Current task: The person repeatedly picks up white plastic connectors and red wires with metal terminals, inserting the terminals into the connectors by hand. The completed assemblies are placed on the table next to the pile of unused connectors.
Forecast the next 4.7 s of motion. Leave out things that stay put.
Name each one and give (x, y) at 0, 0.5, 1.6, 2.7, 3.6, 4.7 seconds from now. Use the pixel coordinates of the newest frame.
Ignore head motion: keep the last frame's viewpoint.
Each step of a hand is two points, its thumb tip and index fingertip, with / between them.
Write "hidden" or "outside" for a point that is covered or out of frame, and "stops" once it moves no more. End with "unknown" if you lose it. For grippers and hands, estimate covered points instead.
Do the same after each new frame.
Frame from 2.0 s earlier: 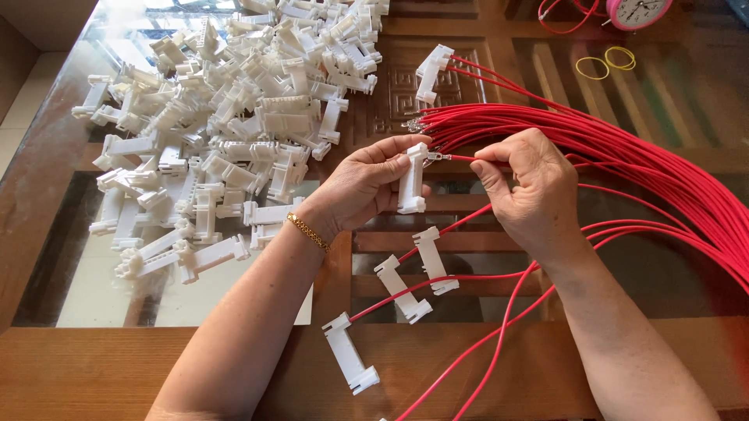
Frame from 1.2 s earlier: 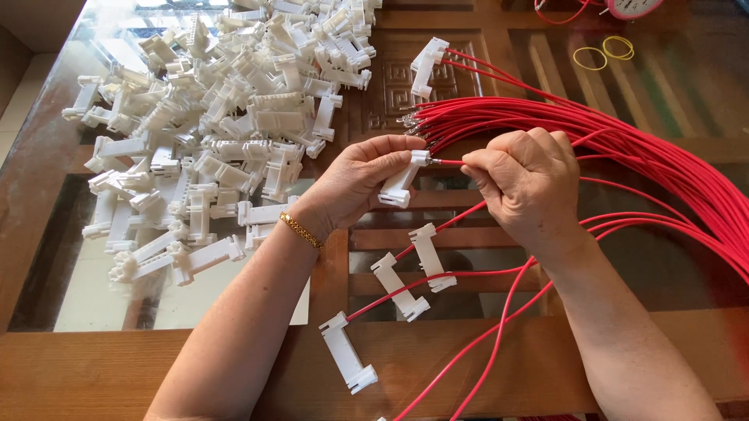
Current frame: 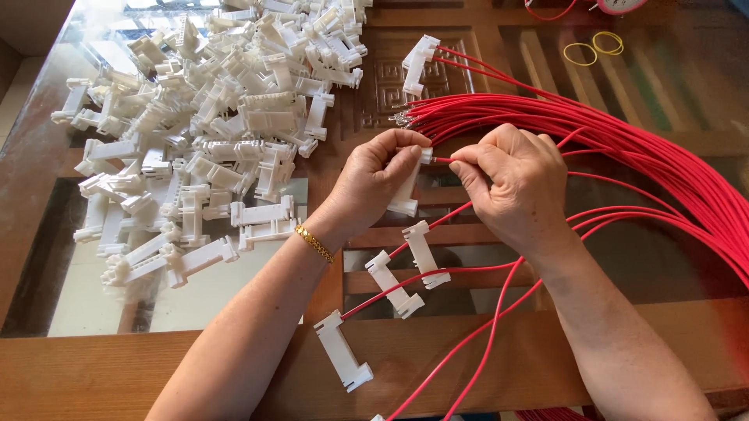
white plastic connector: (408, 185) (412, 189) (406, 181) (399, 194) (406, 181) (418, 238)
red wire with metal terminal: (445, 160) (444, 165) (459, 162) (449, 161) (456, 159) (433, 208)
left hand: (410, 148)/(421, 144) (417, 153)/(427, 150) (415, 144)/(426, 143) (420, 148)/(424, 150) (413, 149)/(417, 130) (426, 187)/(422, 188)
right hand: (454, 158)/(459, 162) (450, 165)/(459, 167) (465, 158)/(472, 162) (455, 161)/(459, 157) (467, 158)/(469, 162) (439, 208)/(437, 206)

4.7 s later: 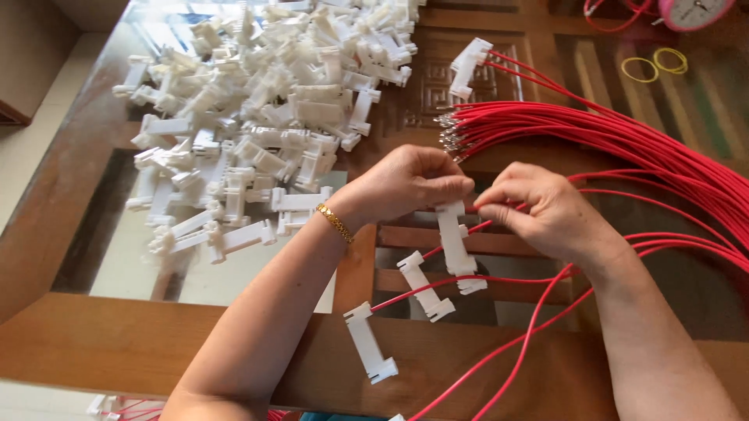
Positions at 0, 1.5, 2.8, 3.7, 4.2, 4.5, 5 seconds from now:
white plastic connector: (454, 240) (441, 261) stops
white plastic connector: (362, 109) (426, 117) (474, 177) (450, 191) stops
red wire with metal terminal: (474, 210) (503, 212) stops
red wire with metal terminal: hidden (475, 173) (505, 178) (511, 177) (507, 181) stops
left hand: (469, 189)/(464, 189) (416, 116)/(418, 113) (454, 144)/(472, 152) (466, 174)/(469, 150) (472, 179)/(473, 156) (475, 184)/(470, 158) (469, 174)/(474, 159)
right hand: (479, 211)/(478, 209) (482, 168)/(486, 158) (510, 178)/(509, 178) (515, 181)/(521, 175) (511, 182)/(522, 182) (509, 183)/(518, 186) (508, 178)/(513, 180)

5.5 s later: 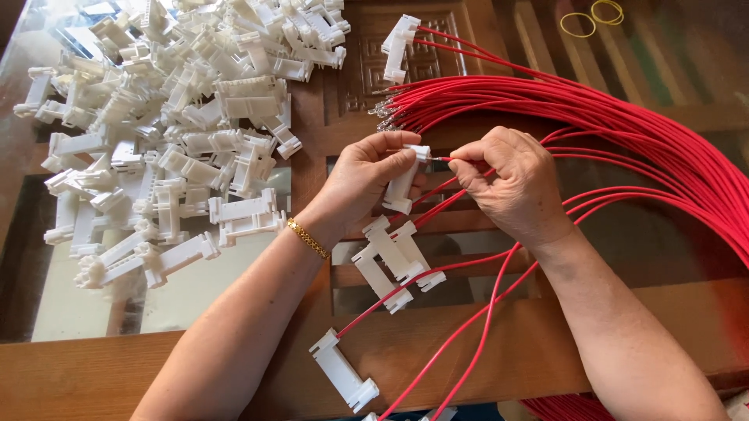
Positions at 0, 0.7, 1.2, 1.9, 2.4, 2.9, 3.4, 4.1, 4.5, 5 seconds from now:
white plastic connector: (403, 180) (404, 178) (406, 184) (412, 190) (427, 234) (447, 218) stops
white plastic connector: hidden hidden hidden hidden hidden hidden hidden (358, 115) (408, 131) (421, 157)
red wire with metal terminal: (446, 159) (458, 157) (449, 163) (441, 163) (451, 193) stops
red wire with metal terminal: hidden hidden hidden hidden hidden (415, 145) (410, 139) (430, 84) (457, 121) (448, 131)
left hand: (415, 154)/(421, 140) (411, 150)/(420, 138) (420, 158)/(425, 146) (428, 169)/(434, 155) (431, 197)/(425, 203) (294, 147)/(295, 136) (299, 141)/(303, 146) (353, 108)/(359, 89) (373, 130)/(386, 110) (387, 187)/(421, 146)
right hand: (449, 159)/(458, 161) (457, 159)/(462, 156) (450, 162)/(457, 166) (438, 164)/(445, 171) (451, 125)/(450, 120) (429, 134)/(435, 129) (421, 140)/(429, 145) (450, 97)/(441, 92) (461, 126)/(455, 120) (451, 136)/(449, 130)

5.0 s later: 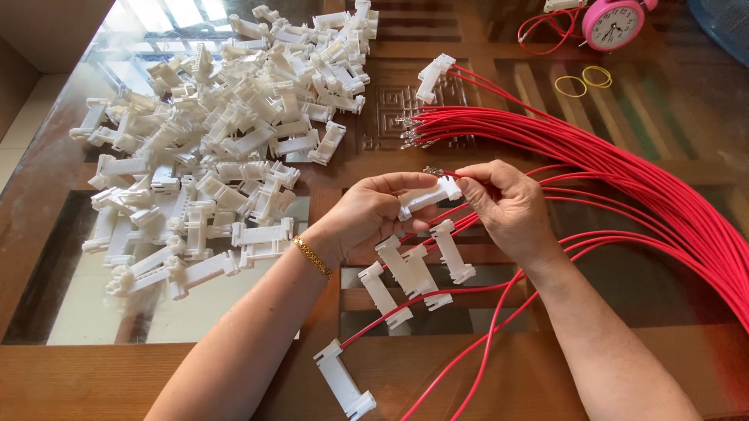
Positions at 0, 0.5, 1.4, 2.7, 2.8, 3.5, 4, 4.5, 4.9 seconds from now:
white plastic connector: (428, 196) (404, 184) (411, 179) (425, 187) (425, 186) (412, 251) stops
white plastic connector: (329, 141) (329, 141) (329, 141) (329, 141) (329, 141) (329, 141) (326, 147) (390, 156) (421, 172)
red wire with metal terminal: (453, 175) (456, 178) (456, 179) (451, 182) (451, 180) (428, 226) (446, 221) stops
red wire with metal terminal: hidden hidden hidden hidden hidden hidden (448, 137) (454, 138) (460, 167)
left hand: (397, 222)/(429, 187) (398, 172)/(401, 168) (404, 176)/(409, 152) (429, 192)/(428, 162) (432, 191)/(430, 161) (332, 175)/(335, 154) (334, 169)/(337, 168) (366, 160)/(376, 148) (390, 170)/(408, 161)
right hand: (455, 180)/(454, 175) (460, 184)/(468, 177) (463, 183)/(466, 191) (452, 186)/(457, 187) (454, 185)/(458, 184) (434, 217)/(431, 221) (459, 149)/(459, 135) (471, 141)/(472, 132) (449, 168)/(448, 153)

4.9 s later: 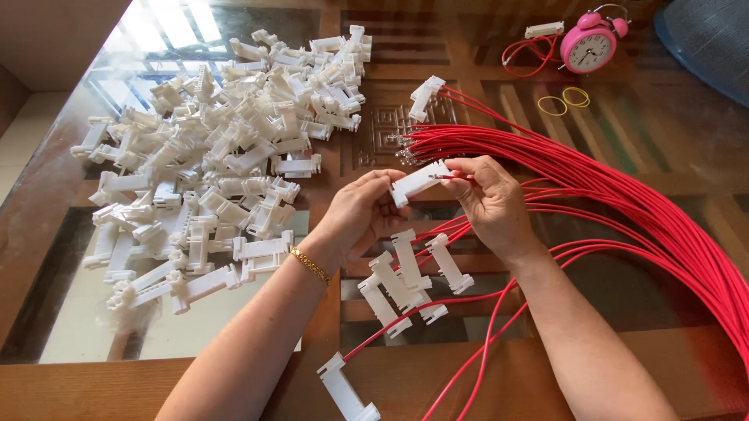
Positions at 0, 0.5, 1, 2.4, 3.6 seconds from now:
white plastic connector: (419, 182) (418, 199) (400, 186) (402, 186) (415, 194)
red wire with metal terminal: (454, 178) (435, 182) (443, 171) (441, 179) (438, 180)
left hand: (389, 182)/(404, 174) (406, 199)/(419, 176) (390, 179)/(395, 161) (395, 181)/(395, 156) (411, 192)/(410, 165)
right hand: (444, 179)/(443, 165) (434, 186)/(432, 170) (448, 178)/(454, 172) (450, 182)/(454, 189) (444, 181)/(443, 184)

